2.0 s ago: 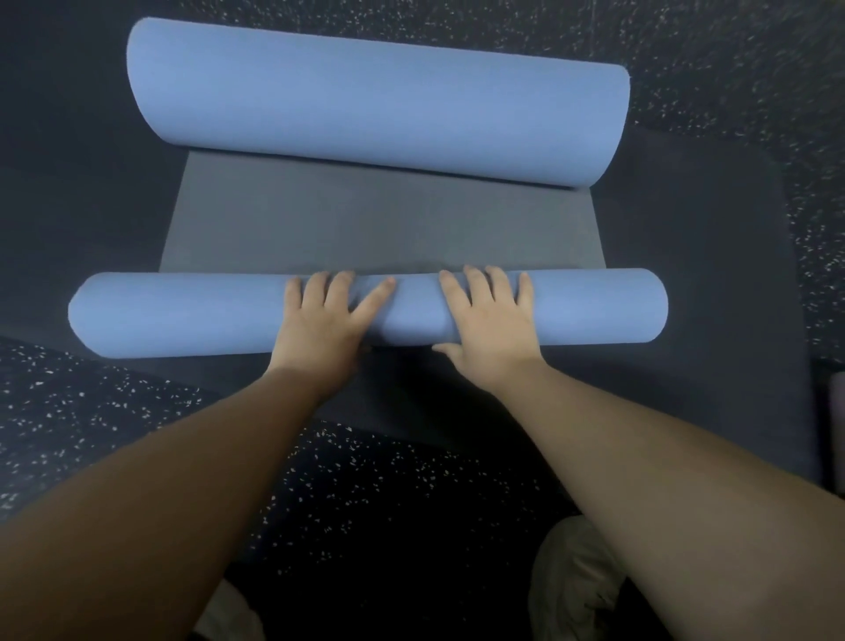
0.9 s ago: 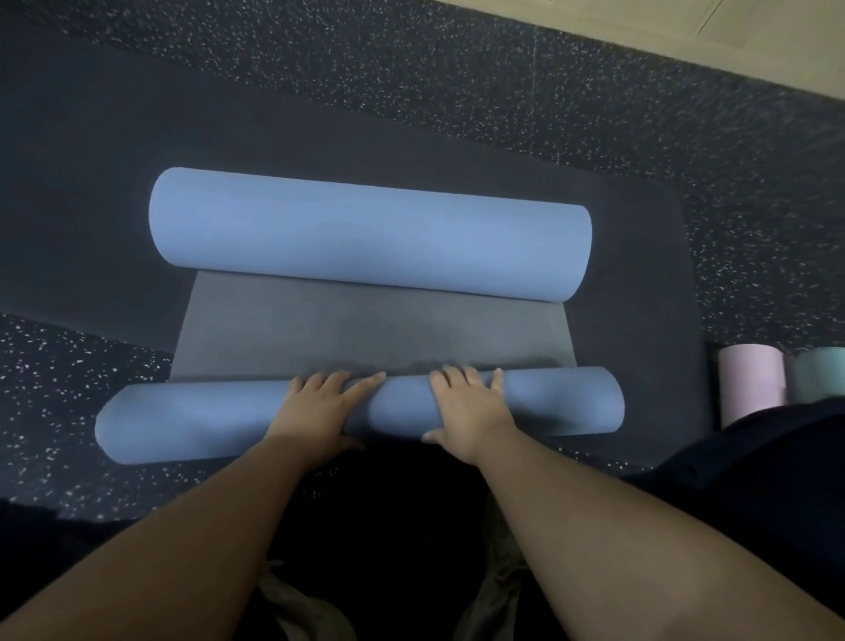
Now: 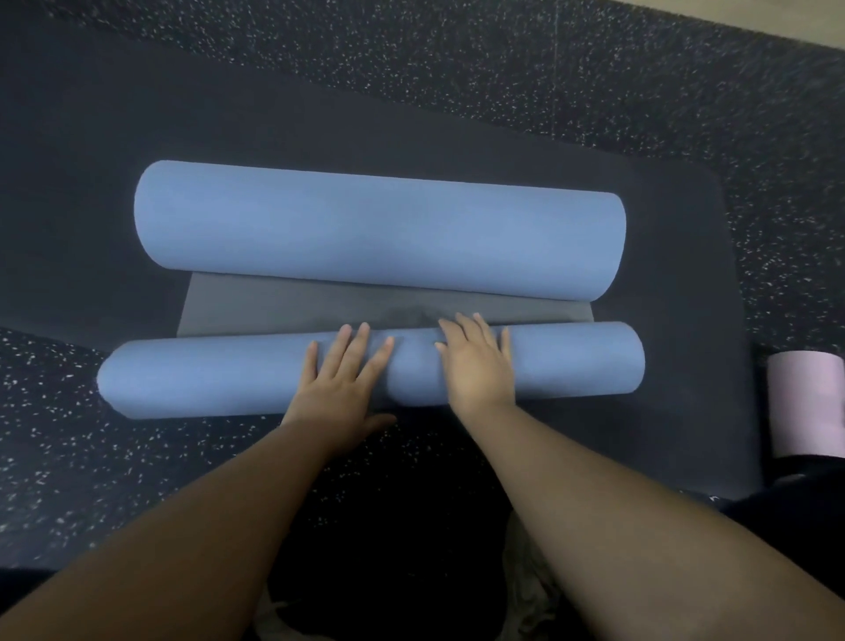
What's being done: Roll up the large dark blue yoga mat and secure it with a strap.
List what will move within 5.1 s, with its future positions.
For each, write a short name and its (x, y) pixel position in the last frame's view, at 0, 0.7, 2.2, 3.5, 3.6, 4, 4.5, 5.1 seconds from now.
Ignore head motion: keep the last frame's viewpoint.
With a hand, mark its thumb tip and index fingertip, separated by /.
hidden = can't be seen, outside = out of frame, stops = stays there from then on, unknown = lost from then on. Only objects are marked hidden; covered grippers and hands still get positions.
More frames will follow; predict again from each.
large blue yoga mat: (380, 315) (376, 283) (381, 321) (377, 272) (379, 270) (379, 266) (383, 306) (389, 355)
left hand: (398, 412)/(381, 329) (356, 375)/(383, 284) (376, 365)/(352, 300) (395, 311)/(378, 266) (394, 303)/(377, 259) (387, 338)/(365, 258) (370, 383)/(352, 320) (403, 422)/(375, 352)
right hand: (439, 339)/(443, 314) (426, 360)/(431, 275) (424, 407)/(430, 314) (415, 299)/(432, 256) (405, 326)/(430, 265) (426, 337)/(422, 248) (434, 374)/(423, 296) (422, 422)/(426, 343)

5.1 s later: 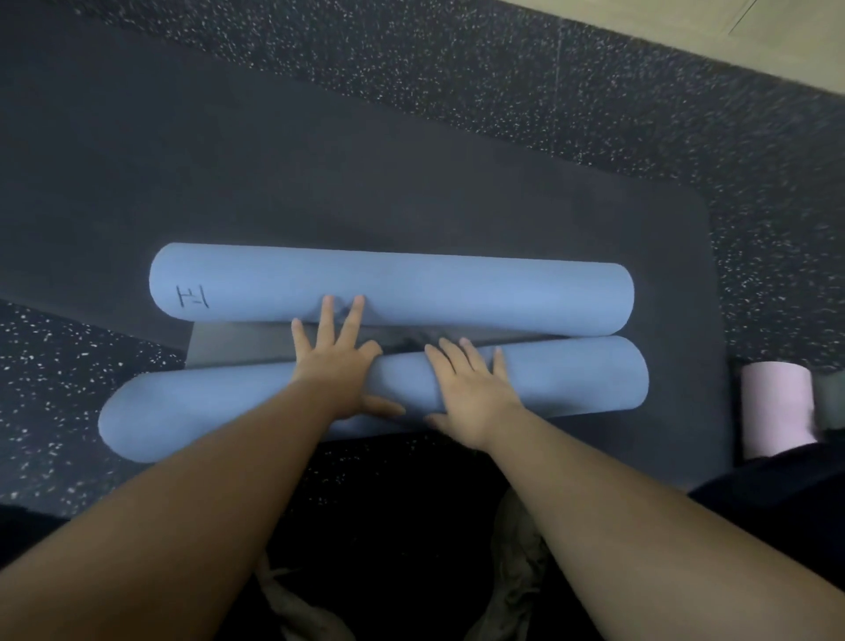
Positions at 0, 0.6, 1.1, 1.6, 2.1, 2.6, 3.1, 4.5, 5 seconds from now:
large blue yoga mat: (393, 346) (388, 310) (385, 290) (383, 275) (385, 259) (384, 251) (385, 249) (389, 272) (390, 269)
black elastic strap: hidden hidden hidden hidden hidden hidden hidden (322, 333) (265, 320)
left hand: (405, 409)/(379, 345) (393, 316)/(382, 268) (389, 293)/(388, 257) (383, 247)/(379, 199) (353, 239)/(370, 195) (359, 233)/(370, 196) (378, 238)/(380, 210) (305, 328)/(315, 297) (250, 309)/(203, 234)
right hand: (423, 410)/(429, 337) (393, 358)/(419, 291) (392, 297)/(417, 262) (432, 321)/(425, 296) (423, 283)/(421, 235) (421, 280)/(420, 243) (411, 278)/(416, 230) (412, 313)/(409, 244) (405, 314)/(414, 246)

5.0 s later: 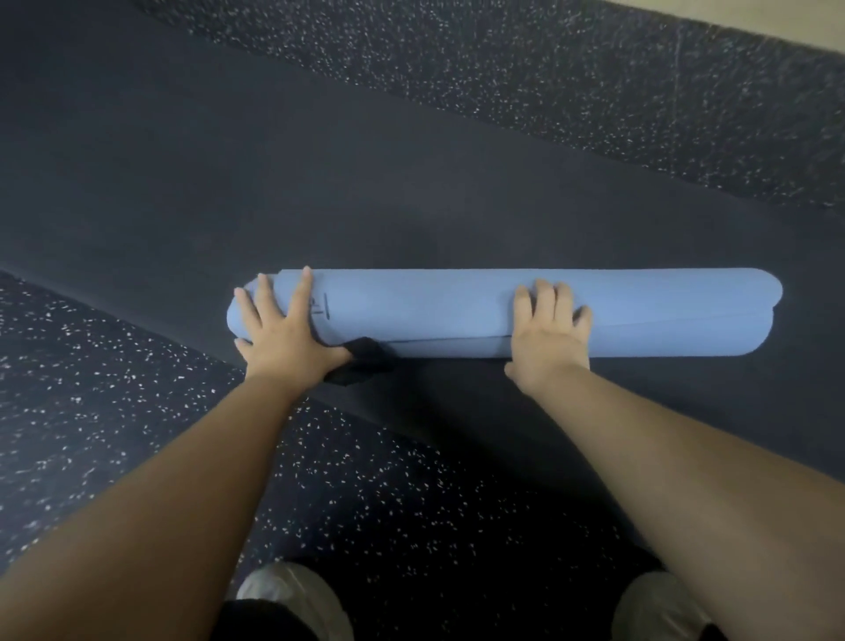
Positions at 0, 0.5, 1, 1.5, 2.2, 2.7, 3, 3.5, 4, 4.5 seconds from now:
large blue yoga mat: (502, 312) (497, 309) (486, 309) (477, 305) (517, 247) (700, 17) hidden hidden hidden hidden
black elastic strap: (362, 359) (343, 349) (328, 367) (324, 337) (353, 268) outside hidden hidden hidden hidden
left hand: (347, 347)/(307, 265) (329, 330)/(300, 265) (326, 359)/(288, 278) (309, 319)/(238, 253) (327, 252)/(303, 165) unknown
right hand: (512, 361)/(529, 286) (413, 344)/(411, 254) (365, 351)/(386, 256) (369, 343)/(381, 257) (404, 285)/(408, 162) (508, 143)/outside unknown

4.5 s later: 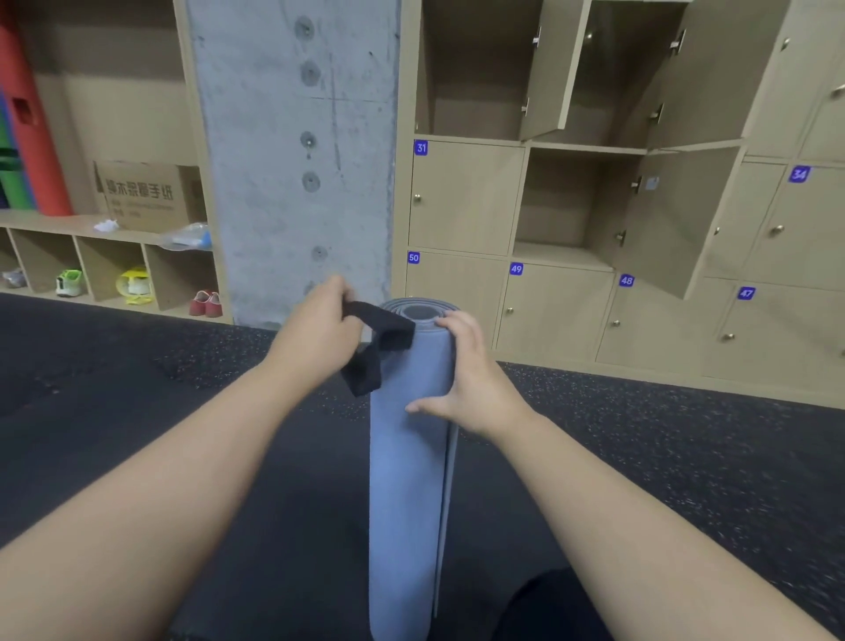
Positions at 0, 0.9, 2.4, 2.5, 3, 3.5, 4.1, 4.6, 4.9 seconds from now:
black elastic strap: (376, 341) (390, 294) (407, 348) (403, 344) (396, 325) (402, 336) (408, 338) (376, 326) (384, 316)
left hand: (341, 312)/(352, 308) (399, 316)/(414, 316) (406, 331)/(393, 335) (377, 314)/(371, 316) (338, 304)/(366, 301) (361, 317)/(387, 315) (424, 354)/(419, 324) (393, 356)/(405, 323) (398, 353)/(415, 327)
right hand: (406, 408)/(435, 318) (422, 342)/(434, 323) (437, 352)/(431, 325) (441, 353)/(431, 328) (429, 346)/(437, 323) (422, 350)/(426, 322) (451, 356)/(406, 327) (434, 377)/(408, 324) (436, 364)/(421, 317)

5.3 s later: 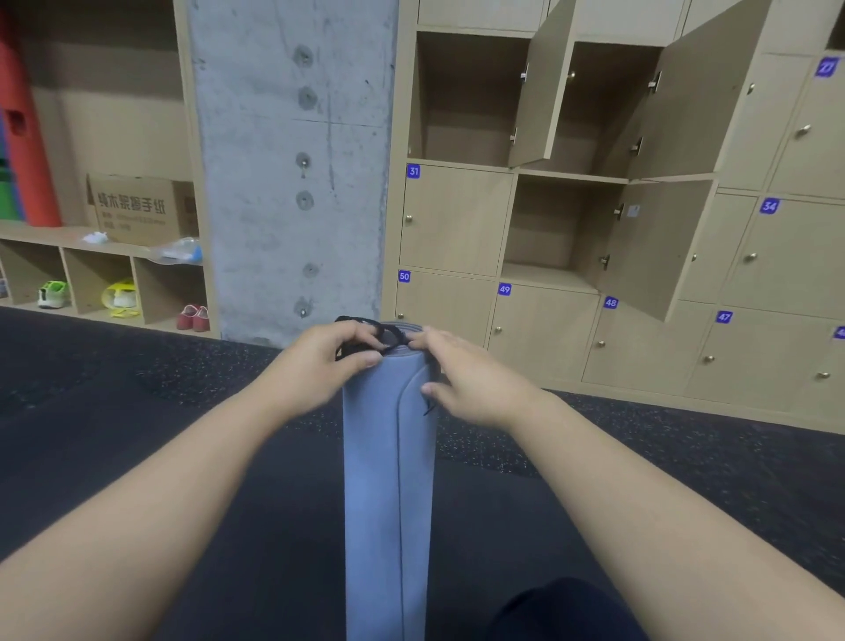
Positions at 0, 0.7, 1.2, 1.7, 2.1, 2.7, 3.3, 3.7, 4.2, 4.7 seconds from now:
large blue yoga mat: (388, 482) (390, 484) (393, 486) (398, 492) (400, 495) (400, 474) (406, 475) (402, 475) (401, 468) (397, 479)
black elastic strap: (372, 336) (392, 349) (405, 361) (414, 351) (436, 380) (431, 381) (443, 394) (434, 402) (416, 399) (417, 404)
left hand: (377, 353)/(385, 350) (405, 386)/(388, 365) (400, 376)/(391, 347) (416, 378)/(420, 323) (425, 380)/(420, 324) (416, 385)/(420, 334) (436, 394)/(443, 342) (429, 384)/(388, 358) (383, 375)/(351, 357) (406, 421)/(388, 420)
right hand: (421, 380)/(409, 335) (417, 380)/(419, 343) (436, 384)/(400, 351) (441, 383)/(429, 375) (475, 369)/(462, 341) (485, 352)/(448, 326) (427, 344)/(429, 343) (429, 348)/(425, 329) (426, 351)/(426, 309) (417, 345)/(415, 335)

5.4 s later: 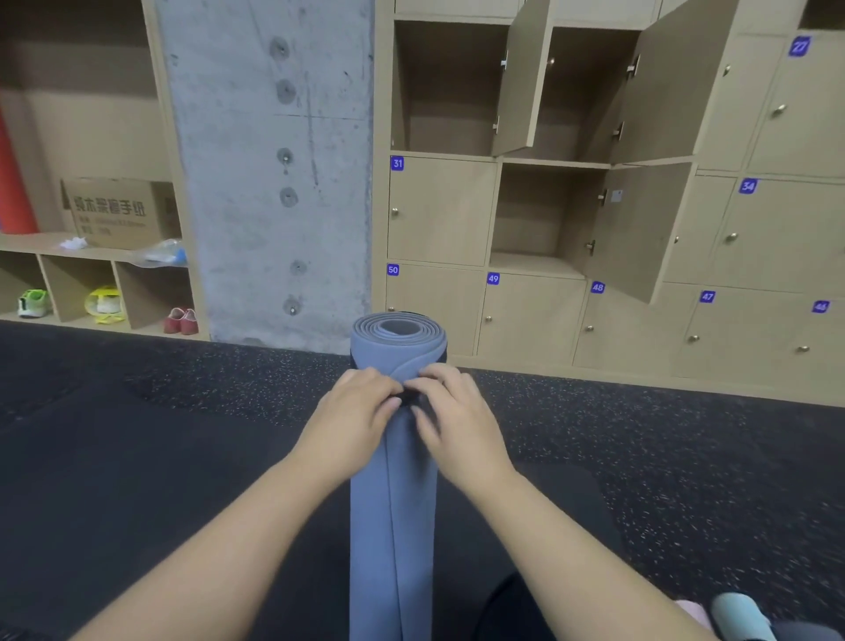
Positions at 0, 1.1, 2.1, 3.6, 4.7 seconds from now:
large blue yoga mat: (393, 478) (401, 456) (401, 456) (423, 485) (737, 554)
black elastic strap: (403, 395) (414, 383) (402, 452) (433, 468) (719, 523)
left hand: (397, 396)/(400, 398) (399, 377)/(382, 396) (383, 447)/(368, 462) (425, 405)/(410, 403) (712, 595)/(809, 543)
right hand: (416, 403)/(411, 384) (432, 377)/(456, 379) (419, 446)/(441, 447) (429, 401)/(440, 336) (792, 637)/outside

